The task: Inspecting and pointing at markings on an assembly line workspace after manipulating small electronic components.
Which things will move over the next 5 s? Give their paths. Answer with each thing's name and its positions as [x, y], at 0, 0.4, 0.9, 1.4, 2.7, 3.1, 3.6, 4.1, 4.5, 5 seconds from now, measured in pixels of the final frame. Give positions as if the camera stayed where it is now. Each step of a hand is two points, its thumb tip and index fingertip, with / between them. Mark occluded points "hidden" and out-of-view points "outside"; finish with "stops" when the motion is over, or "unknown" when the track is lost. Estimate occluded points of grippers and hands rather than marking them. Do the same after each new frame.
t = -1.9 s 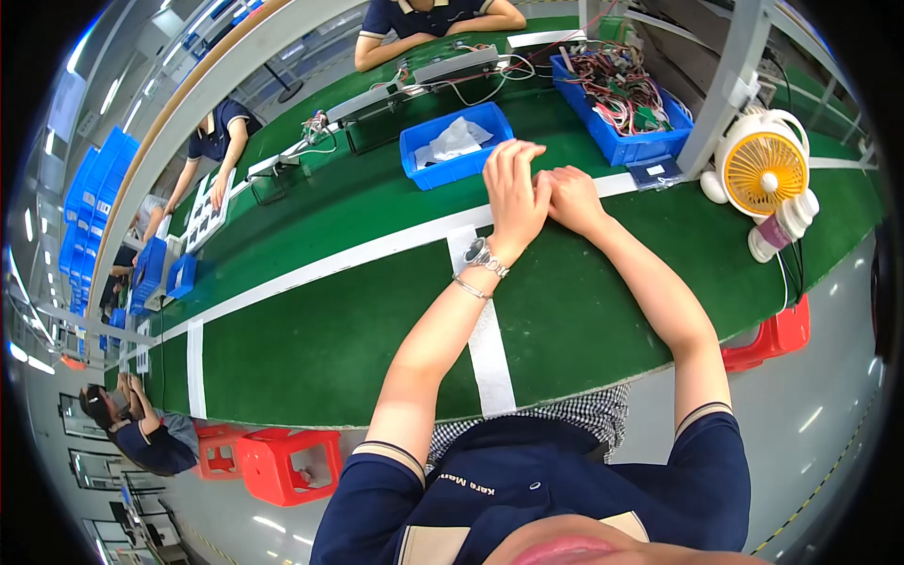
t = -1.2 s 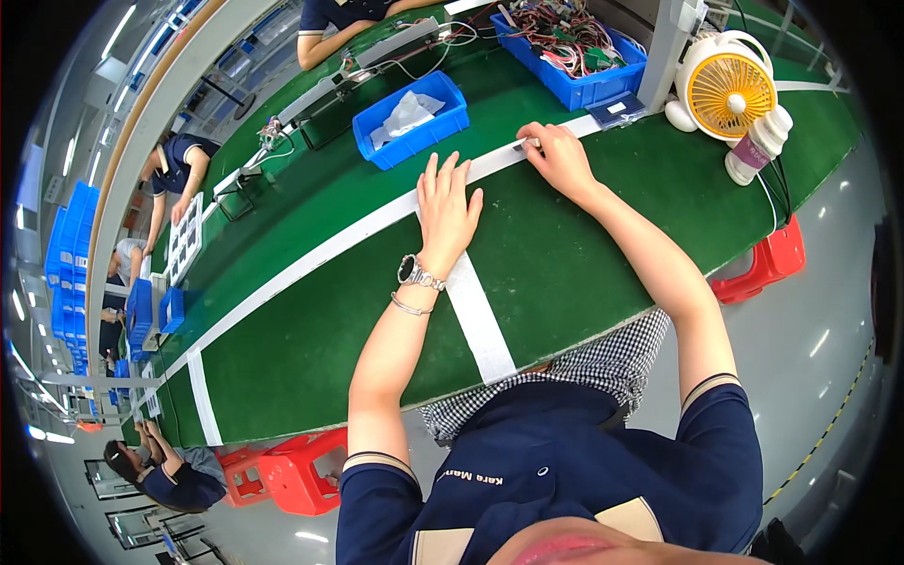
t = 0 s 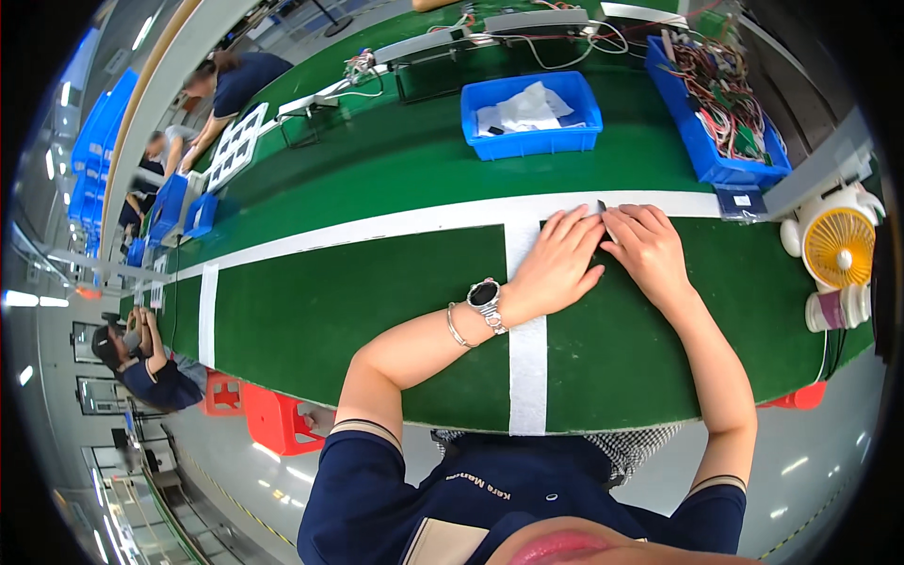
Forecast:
small cream-handled knife: [606, 220] [612, 225] [615, 245] [616, 255] [611, 236] [609, 227] [615, 234] [609, 235] stops
left hand: [599, 270]/[600, 225] [604, 270]/[609, 242] [603, 277]/[593, 269] [600, 281]/[596, 267] [603, 278]/[599, 262] [605, 278]/[602, 253] [605, 275]/[601, 246] [606, 275]/[600, 259] stops
right hand: [609, 244]/[612, 218] [611, 247]/[616, 224] [600, 265]/[619, 244] [599, 272]/[624, 253] [613, 259]/[609, 247] [621, 252]/[606, 229] [614, 246]/[609, 224] [606, 256]/[606, 235] [605, 259]/[605, 239] [603, 267]/[605, 239]

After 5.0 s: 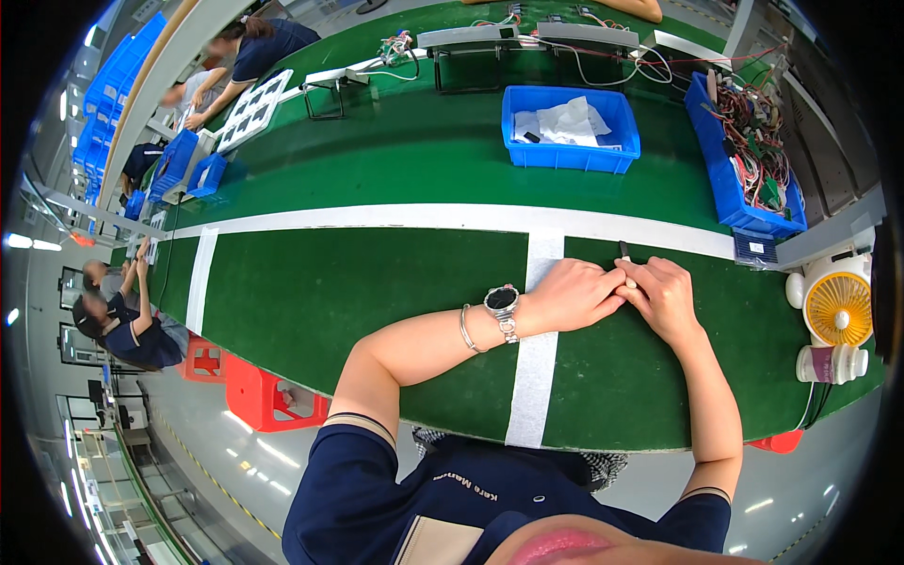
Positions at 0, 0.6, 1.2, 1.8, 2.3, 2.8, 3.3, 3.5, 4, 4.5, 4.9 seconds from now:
small cream-handled knife: [627, 264] [628, 264] [630, 265] [631, 264] [633, 272] [653, 263] [658, 247] [664, 240] [642, 250] [649, 247] [650, 247]
right hand: [617, 291]/[623, 264] [616, 288]/[621, 262] [617, 286]/[623, 261] [619, 280]/[623, 256] [618, 284]/[626, 269] [647, 263]/[645, 250] [663, 249]/[667, 242] [670, 243]/[674, 237] [644, 263]/[645, 238] [655, 256]/[658, 238] [657, 256]/[657, 244]

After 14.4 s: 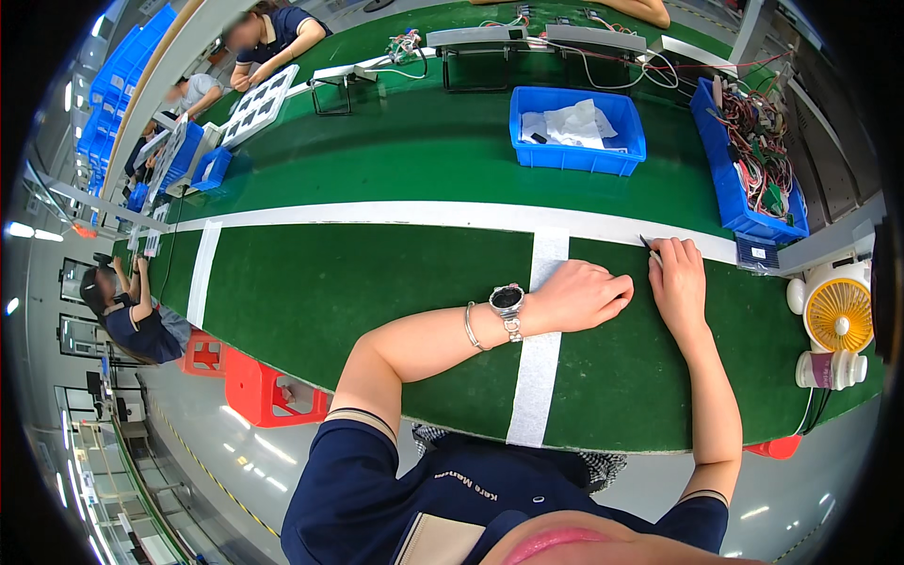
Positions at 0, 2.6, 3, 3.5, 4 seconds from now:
small cream-handled knife: [653, 253] [652, 253] [650, 253] [648, 247] [656, 228]
left hand: [621, 303]/[616, 298] [620, 301]/[616, 297] [620, 299]/[622, 291] [615, 295]/[627, 277] [614, 291]/[626, 277]
right hand: [656, 261]/[657, 248] [657, 262]/[657, 248] [654, 261]/[655, 249] [653, 252]/[661, 252] [663, 241]/[674, 230]

